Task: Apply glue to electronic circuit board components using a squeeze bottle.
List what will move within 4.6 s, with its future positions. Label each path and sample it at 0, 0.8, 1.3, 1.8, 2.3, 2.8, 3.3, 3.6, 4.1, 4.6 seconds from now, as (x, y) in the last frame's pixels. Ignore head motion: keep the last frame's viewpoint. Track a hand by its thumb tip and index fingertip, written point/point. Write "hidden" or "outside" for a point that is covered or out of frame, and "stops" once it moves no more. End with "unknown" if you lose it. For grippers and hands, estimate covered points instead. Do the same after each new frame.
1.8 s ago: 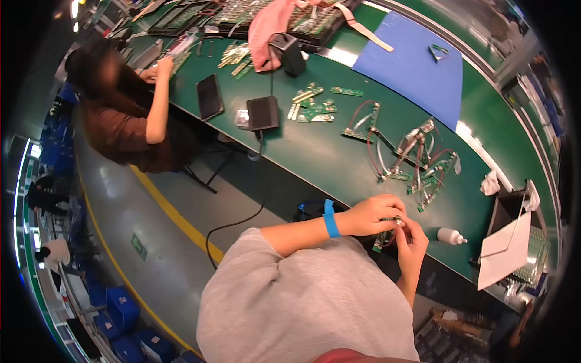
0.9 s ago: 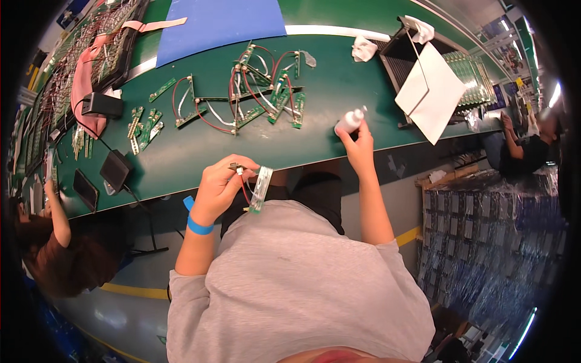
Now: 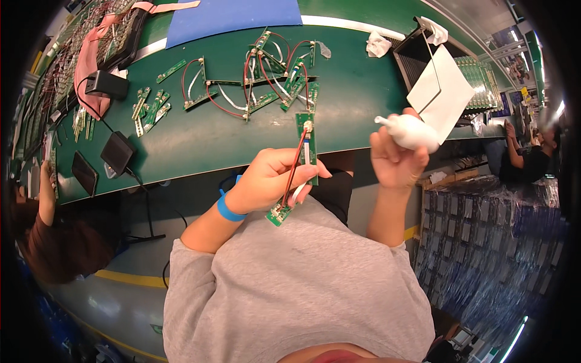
white squeeze glue bottle: (410, 132) (381, 204) (373, 204) (372, 203) (371, 204) (373, 204) (372, 207) (372, 207) (374, 208) (416, 178)
wired pair of green circuit boards: (300, 168) (319, 166) (317, 166) (318, 166) (319, 167) (319, 167) (320, 168) (320, 168) (320, 168) (320, 173)
left hand: (316, 168)/(324, 176) (321, 181)/(326, 176) (322, 175)/(320, 173) (322, 175)/(311, 181) (324, 173)/(311, 182) (323, 175)/(314, 184) (325, 178)/(312, 186) (325, 176)/(313, 185) (325, 177)/(314, 186) (323, 182)/(327, 174)
right hand: (432, 156)/(408, 109) (360, 234)/(387, 199) (340, 231)/(369, 197) (337, 227)/(370, 195) (336, 224)/(371, 195) (338, 224)/(374, 197) (338, 224)/(373, 199) (337, 226)/(373, 201) (338, 224)/(376, 199) (443, 200)/(417, 175)

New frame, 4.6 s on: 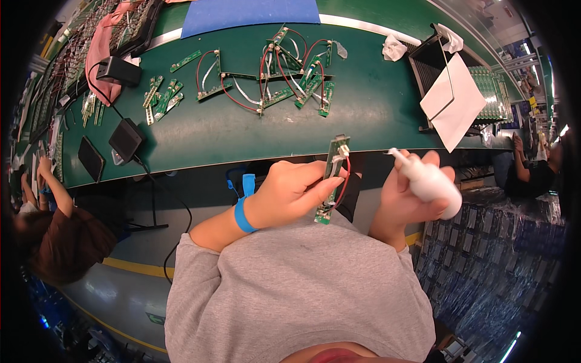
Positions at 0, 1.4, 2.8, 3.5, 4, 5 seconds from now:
white squeeze glue bottle: (428, 183) (404, 149) (422, 179) (386, 180) (373, 181) (367, 169)
wired pair of green circuit boards: (333, 172) (333, 170) (331, 139) stops
left hand: (335, 182)/(340, 174) (315, 157)/(320, 165) (301, 140)/(298, 134) (312, 146)/(311, 141) (316, 150)/(313, 142) (317, 152)/(315, 146)
right hand: (452, 207)/(428, 181) (441, 149)/(397, 140) (441, 194)/(420, 169) (361, 186)/(380, 167) (342, 183)/(368, 170) (337, 169)/(361, 163)

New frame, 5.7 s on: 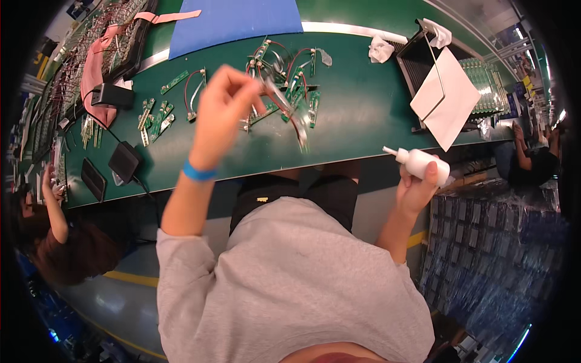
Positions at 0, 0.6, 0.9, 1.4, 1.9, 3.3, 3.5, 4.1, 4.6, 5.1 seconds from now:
white squeeze glue bottle: (421, 164) (424, 161) (424, 158) (386, 125) (352, 102) stops
wired pair of green circuit boards: (286, 109) outside outside (273, 14) (206, 103) (287, 97) (309, 101) (359, 99) stops
crumpled white wipe: (380, 50) (380, 50) (380, 50) (380, 50) (380, 50) (403, 61) (410, 65) (375, 108) (363, 104) (359, 93)
left hand: (258, 88)/(254, 89) outside outside outside (165, 90)/(166, 87) (249, 83)/(250, 84) (275, 81)/(275, 82) (333, 94)/(331, 91) (334, 99)/(329, 94) (337, 106)/(334, 100)
right hand: (432, 163)/(425, 155) (434, 164)/(427, 157) (438, 162)/(426, 149) (383, 130)/(396, 124) (350, 116)/(366, 98) (414, 57)/(415, 55) (428, 65)/(427, 62) (377, 97)/(375, 92) (369, 94)/(362, 92) (366, 96)/(361, 95)

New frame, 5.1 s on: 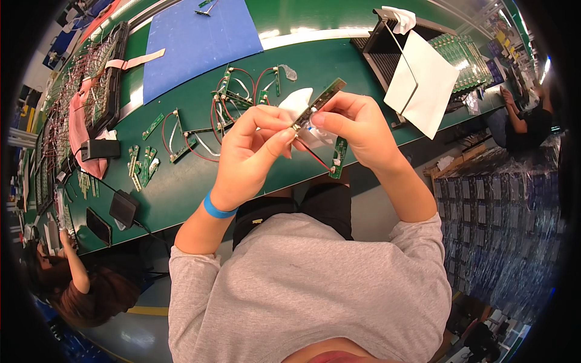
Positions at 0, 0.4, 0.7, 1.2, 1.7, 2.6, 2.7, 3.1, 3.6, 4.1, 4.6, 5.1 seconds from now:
wired pair of green circuit boards: (314, 118) (313, 119) (301, 135) (228, 167) (209, 181) (211, 186) (206, 189) (202, 211) (220, 221) stops
crumpled white wipe: (307, 118) (310, 128) (344, 105) (357, 127) (348, 130) (314, 157) (306, 156) (244, 164) (217, 216) (211, 219) (210, 216) (226, 200)
left hand: (289, 136)/(285, 130) (288, 136)/(284, 130) (265, 143)/(265, 138) (201, 164)/(201, 164) (184, 163)/(187, 164) (212, 220)/(217, 223) (199, 224)/(199, 224) (169, 225)/(170, 225) (182, 211)/(184, 213) (188, 206)/(188, 208) (193, 201)/(192, 205) (201, 199)/(200, 205)
right hand: (318, 117)/(315, 116) (317, 120)/(320, 118) (361, 95)/(361, 96) (382, 123)/(380, 121) (374, 123)/(371, 123) (344, 146)/(345, 143) (340, 146)/(341, 142) (284, 152)/(287, 142) (224, 192)/(223, 183) (212, 194)/(220, 187) (214, 197)/(221, 190) (231, 195)/(236, 187)

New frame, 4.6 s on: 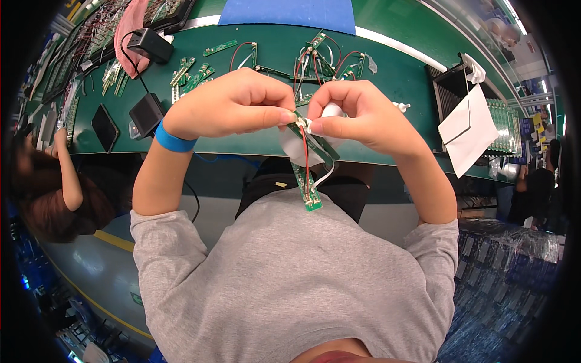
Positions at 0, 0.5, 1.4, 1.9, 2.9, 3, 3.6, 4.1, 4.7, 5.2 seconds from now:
white squeeze glue bottle: (399, 108) (399, 108) (399, 108) (393, 110) (449, 145) (455, 156) (488, 182) (509, 194) (508, 199) (481, 185)
wired pair of green circuit boards: (310, 154) (309, 156) outside outside stops
crumpled white wipe: (301, 143) (313, 137) (425, 79) (424, 86) stops
wired pair of green circuit boards: (244, 56) (244, 56) (244, 56) (244, 56) (264, 82) (292, 101) (357, 119) (368, 130) (363, 122) (362, 121)
left hand: (290, 119)/(279, 125) (291, 123)/(279, 130) outside (233, 69)/(224, 72) (239, 80)/(241, 60) (262, 96)/(269, 72) (308, 125)/(337, 117) (324, 142)/(347, 132) (325, 149)/(348, 138) (320, 155)/(344, 141)
right hand: (316, 126)/(317, 124) (316, 136)/(323, 131) (432, 96)/(433, 91) (381, 125)/(394, 111) (443, 156)/(435, 126) (448, 173)/(442, 139) (493, 202)/(473, 146) (468, 196)/(457, 134) (397, 190)/(434, 143) (378, 178)/(416, 138)

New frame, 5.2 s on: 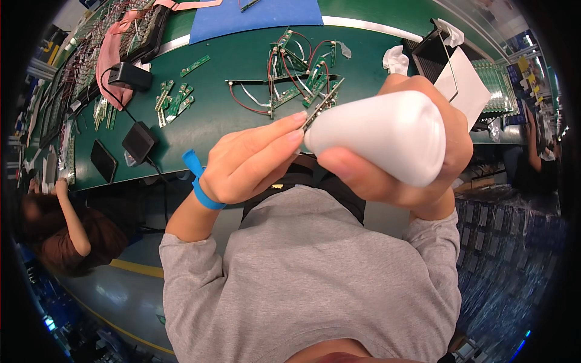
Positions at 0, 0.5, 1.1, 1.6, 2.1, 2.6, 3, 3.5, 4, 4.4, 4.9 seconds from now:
white squeeze glue bottle: (381, 134) (375, 125) (366, 123) (365, 116) (413, 87) (389, 90) (393, 81) (406, 87) (437, 133) (437, 98) (427, 141)
wired pair of green circuit boards: (320, 107) (318, 106) (315, 105) (315, 113) (315, 120) (320, 102) (338, 94) (336, 84) (318, 89) (346, 114) (351, 135)
right hand: (329, 160)/(367, 110) (323, 149)/(359, 95) (314, 149)/(348, 102) (315, 143)/(353, 97) (417, 83)/(404, 73) (412, 61)/(373, 93) (421, 56)/(371, 81) (429, 75)/(383, 67) (469, 131)/(425, 117) (463, 101)/(430, 84) (414, 154)/(429, 123)

